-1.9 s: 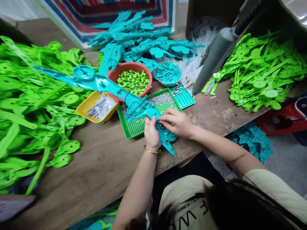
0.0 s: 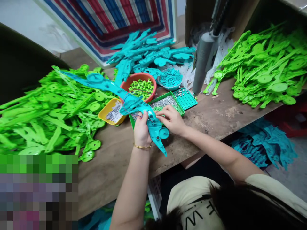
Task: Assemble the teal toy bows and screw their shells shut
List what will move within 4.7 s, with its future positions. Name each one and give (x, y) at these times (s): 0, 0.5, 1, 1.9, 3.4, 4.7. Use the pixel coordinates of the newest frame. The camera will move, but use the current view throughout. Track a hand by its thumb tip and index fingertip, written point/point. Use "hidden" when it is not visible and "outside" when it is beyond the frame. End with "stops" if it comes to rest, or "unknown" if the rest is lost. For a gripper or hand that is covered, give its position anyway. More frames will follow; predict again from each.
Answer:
teal bow shell half: (129, 101) (116, 108) (117, 111) (121, 111) (119, 168) (167, 147)
thin LED wire harness: (132, 107) (120, 113) (120, 114) (123, 114) (153, 173) (168, 164)
left hand: (147, 109)/(147, 110) (141, 118)/(145, 118) (140, 119)/(143, 120) (142, 118)/(146, 118) (158, 180)/(156, 170) (152, 161)/(147, 154)
right hand: (157, 116)/(155, 116) (166, 111)/(164, 110) (146, 127)/(144, 126) (173, 97)/(173, 97) (149, 156)/(145, 151) (192, 154)/(188, 151)

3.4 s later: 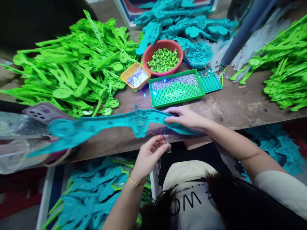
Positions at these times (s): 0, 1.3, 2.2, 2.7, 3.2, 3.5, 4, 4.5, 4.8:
teal bow shell half: (137, 121) (180, 119) (180, 119) (185, 121) (183, 122) stops
thin LED wire harness: (163, 137) (178, 133) (184, 111) (182, 112) (178, 113) (176, 113) (175, 113) (174, 113) (173, 112)
left hand: (167, 143)/(166, 136) (165, 127)/(160, 120) (168, 120)/(165, 119) (181, 122)/(180, 118) (176, 125)/(175, 124) (176, 125)/(175, 124) (182, 130)/(179, 124) (180, 128)/(178, 127) (167, 122)/(166, 124)
right hand: (164, 120)/(159, 117) (204, 131)/(199, 129) (227, 97)/(229, 92) (225, 88)/(212, 91) (195, 117)/(195, 118) (195, 120)/(195, 120) (190, 122)/(190, 123) (185, 123)/(187, 125) (188, 124)/(185, 124)

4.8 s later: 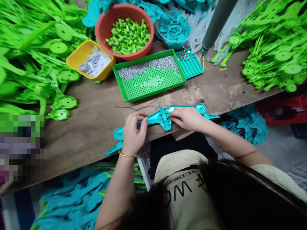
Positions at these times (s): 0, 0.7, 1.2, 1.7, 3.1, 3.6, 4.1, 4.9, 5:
teal bow shell half: (163, 117) (163, 118) (163, 114) (172, 115) (184, 109) (181, 109) stops
thin LED wire harness: (153, 107) (150, 107) (147, 106) hidden (125, 131) (144, 118) (151, 106) (155, 111) (155, 110)
left hand: (146, 119)/(146, 122) (140, 117)/(141, 121) (125, 117)/(129, 118) unknown
right hand: (171, 118)/(169, 118) (177, 124)/(173, 124) (183, 100)/(182, 84) (192, 108)/(194, 92) (145, 123)/(145, 119) (114, 136)/(115, 136) (145, 109)/(152, 111) (148, 118)/(153, 119) (149, 118)/(153, 119)

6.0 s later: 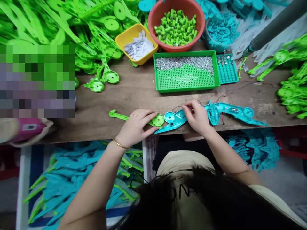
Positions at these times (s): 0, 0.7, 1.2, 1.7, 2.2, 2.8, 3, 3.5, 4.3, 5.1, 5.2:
thin LED wire harness: (185, 105) (187, 104) (175, 105) (154, 108) (145, 111) (146, 113) (146, 115) (148, 116) (152, 116) stops
green bow limb with disc: (139, 119) (151, 113) (151, 116) (147, 117) (143, 115) (143, 114) (143, 114) (145, 114) (150, 117) stops
left hand: (158, 129)/(159, 115) (168, 123)/(171, 111) (161, 120)/(159, 111) (139, 116)/(142, 114) (134, 115)/(136, 114) (134, 112)/(139, 112) (135, 112)/(139, 113) (138, 115)/(139, 113) (145, 120)/(150, 109) (147, 119)/(151, 111) (147, 119)/(152, 111)
right hand: (183, 107)/(183, 109) (186, 105)/(186, 107) (178, 105)/(178, 107) (156, 109)/(157, 111) (147, 112)/(149, 112) (153, 119)/(153, 118) (154, 122)/(153, 120) (150, 124)/(151, 121) (155, 117)/(155, 118) (148, 113)/(152, 111) (153, 115)/(156, 114)

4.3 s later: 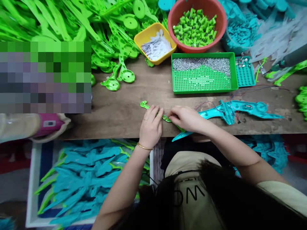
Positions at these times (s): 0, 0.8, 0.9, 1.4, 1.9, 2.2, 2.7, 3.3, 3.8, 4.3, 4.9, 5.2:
thin LED wire harness: (167, 117) (166, 117) (167, 118) (165, 118) (166, 118) (166, 118) (167, 118) (169, 118) (171, 119) (175, 120) (179, 120) (180, 121)
left hand: (160, 120)/(165, 109) (161, 119)/(166, 111) (161, 119)/(166, 111) (161, 117)/(165, 111) (163, 114)/(164, 113) (163, 114)/(165, 114) (162, 114)/(164, 114) (162, 115)/(164, 113) (162, 115)/(163, 113) (171, 127)/(177, 124) (171, 127)/(176, 124) (170, 125)/(175, 121)
right hand: (170, 117)/(170, 119) (165, 113)/(167, 111) (169, 116)/(171, 115) (169, 117)/(169, 117) unknown

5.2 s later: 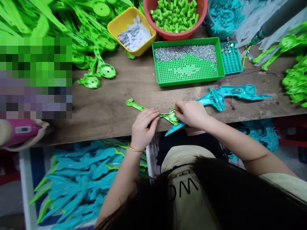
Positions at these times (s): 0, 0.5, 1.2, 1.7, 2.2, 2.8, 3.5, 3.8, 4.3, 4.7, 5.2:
thin LED wire harness: (168, 114) (171, 115) (171, 115) (171, 115) (171, 114) (171, 115) (174, 115) (174, 115) (177, 113) (184, 106) (189, 105)
left hand: (158, 120)/(162, 115) (164, 119)/(170, 117) (167, 117)/(170, 116) (167, 116)/(170, 116) (167, 116)/(169, 116) (166, 116)/(168, 115) (164, 118)/(169, 118) (163, 118)/(169, 118) (164, 117)/(169, 118) (190, 121)/(187, 111) (190, 122)/(188, 110)
right hand: (177, 110)/(178, 110) (179, 113)/(176, 114) (175, 117)/(175, 117) (174, 117)/(174, 118) (177, 119)/(174, 118) (181, 122)/(173, 118) (180, 114)/(179, 111) (179, 112)/(179, 110) (184, 108)/(185, 108) (186, 111)/(185, 112) (193, 103)/(193, 104)

